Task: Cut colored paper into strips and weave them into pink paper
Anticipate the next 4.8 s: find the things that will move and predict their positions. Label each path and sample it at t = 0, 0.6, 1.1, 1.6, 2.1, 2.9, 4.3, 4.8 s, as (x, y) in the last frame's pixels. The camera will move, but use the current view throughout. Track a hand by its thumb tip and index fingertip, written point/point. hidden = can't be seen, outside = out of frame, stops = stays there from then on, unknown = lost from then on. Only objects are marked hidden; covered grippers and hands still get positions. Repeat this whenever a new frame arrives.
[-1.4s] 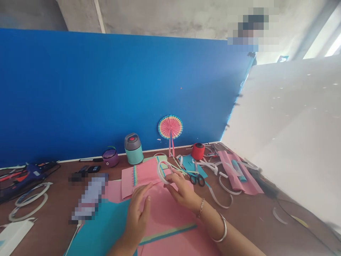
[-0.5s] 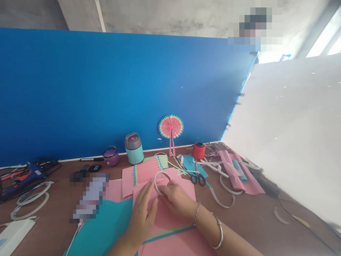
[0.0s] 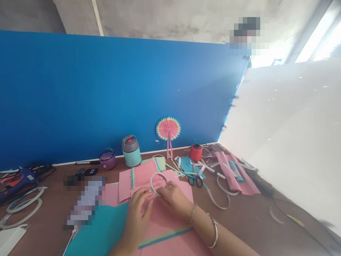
white double-sided tape roll: (159, 184) (166, 177) (176, 175) (193, 185) (182, 177) (181, 175) (182, 172) hidden
white tape strip: hidden (149, 187) (154, 184) (165, 197) (156, 189) (155, 190) (154, 187) (153, 184)
left hand: (150, 200)/(154, 196) (138, 189)/(139, 190) (137, 186)/(136, 187) (145, 202)/(144, 208) (134, 193)/(132, 196) (130, 196)/(131, 198) (129, 193)/(131, 195) (124, 197)/(129, 195)
right hand: (160, 196)/(159, 198) (166, 183)/(166, 185) (179, 177)/(177, 183) (189, 186)/(192, 195) (185, 180)/(185, 188) (184, 181)/(179, 182) (183, 178)/(183, 185) unknown

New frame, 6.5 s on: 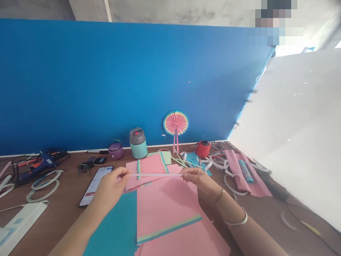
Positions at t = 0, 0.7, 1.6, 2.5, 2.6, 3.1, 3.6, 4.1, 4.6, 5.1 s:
white tape strip: (156, 175) (159, 180) (161, 185) stops
left hand: (130, 173)/(131, 177) (135, 183)/(133, 178) (135, 190)/(133, 184) (136, 189)/(135, 184) stops
right hand: (183, 175)/(180, 176) (183, 173)/(183, 175) (184, 178)/(184, 167) (184, 178)/(184, 169) stops

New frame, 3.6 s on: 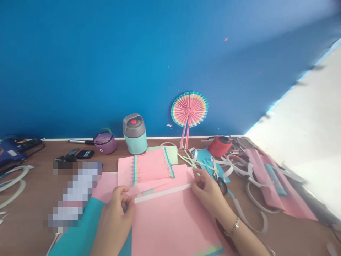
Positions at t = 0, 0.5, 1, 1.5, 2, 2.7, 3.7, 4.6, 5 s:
white tape strip: (163, 193) (163, 193) (162, 193) (162, 193) (162, 193) (162, 193) (162, 192) (182, 170) (173, 186)
pink paper sheet with striped edge: (172, 227) (172, 227) (172, 227) (172, 227) (172, 227) (172, 227) (174, 235) (191, 204) (183, 222)
left hand: (131, 199)/(129, 192) (131, 200)/(129, 193) (130, 200)/(129, 192) (130, 200)/(131, 192) (129, 201)/(131, 194) (129, 199)/(132, 194) (144, 200)/(139, 179) (141, 201)/(147, 191) (146, 198)/(136, 174)
right hand: (195, 185)/(192, 172) (195, 185)/(192, 172) (196, 186)/(191, 173) (195, 185)/(192, 173) (196, 186)/(192, 172) (196, 182)/(194, 184) (200, 185)/(198, 175) (214, 171)/(213, 162) (208, 181)/(207, 170)

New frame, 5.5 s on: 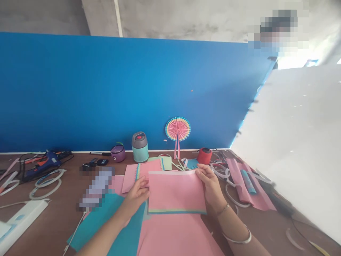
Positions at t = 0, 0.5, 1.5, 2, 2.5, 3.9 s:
white tape strip: (172, 172) (176, 172) (168, 182) (169, 173) (162, 162) (175, 175)
pink paper sheet with striped edge: (175, 192) (178, 194) (173, 206) (171, 195) (165, 178) (171, 200)
left hand: (150, 190)/(147, 177) (156, 174)/(153, 182) (157, 181)/(159, 182) (150, 175)/(151, 176) (144, 172)/(146, 175) (155, 178)/(155, 181)
right hand: (198, 171)/(198, 166) (199, 170)/(199, 166) (182, 182)/(180, 186) (195, 177)/(188, 174) (176, 221)/(168, 199) (166, 178)/(163, 181)

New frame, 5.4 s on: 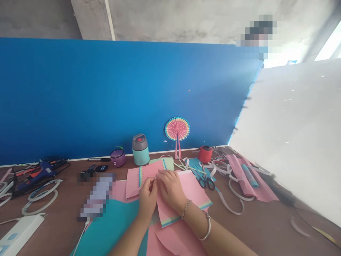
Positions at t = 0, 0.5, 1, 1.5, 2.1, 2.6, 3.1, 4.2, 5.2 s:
white tape strip: (180, 173) (185, 176) (186, 176) (186, 175) (186, 176) (172, 167) (240, 156) hidden hidden
pink paper sheet with striped edge: (181, 198) (181, 200) (183, 199) (182, 200) (183, 200) (175, 195) (175, 192) (174, 191) (177, 199)
left hand: (157, 180)/(159, 182) (158, 181)/(159, 182) (158, 181)/(159, 183) (158, 183)/(160, 184) (158, 183)/(160, 184) (154, 179)/(154, 181) (150, 177)/(150, 179) (150, 177)/(149, 179) (156, 179)/(156, 180)
right hand: (163, 182)/(156, 178) (163, 180)/(159, 180) (162, 180)/(158, 181) (162, 181)/(158, 182) (162, 181)/(159, 182) (179, 165)/(177, 166) (252, 158)/(252, 155) (193, 169)/(196, 172) (165, 183)/(151, 176)

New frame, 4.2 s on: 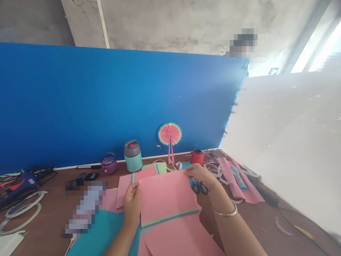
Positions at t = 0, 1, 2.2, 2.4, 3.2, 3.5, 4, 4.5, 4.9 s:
pink paper sheet with striped edge: (167, 198) (169, 206) (168, 207) (169, 208) (171, 230) (174, 227) (175, 230) (180, 232) (179, 230)
left hand: (142, 184)/(141, 186) (148, 186)/(149, 187) (146, 188)/(146, 183) (148, 189)/(150, 183) (142, 187)/(142, 182) (151, 195)/(153, 194) (156, 209)/(160, 220) (165, 238)/(167, 238) (164, 239)/(169, 233)
right hand: (185, 174)/(187, 176) (157, 190)/(143, 183) (162, 183)/(153, 181) (163, 183)/(153, 182) (162, 201)/(159, 197) (167, 202)/(164, 202) (167, 200)/(166, 204) (192, 168)/(190, 171) (193, 174)/(190, 177)

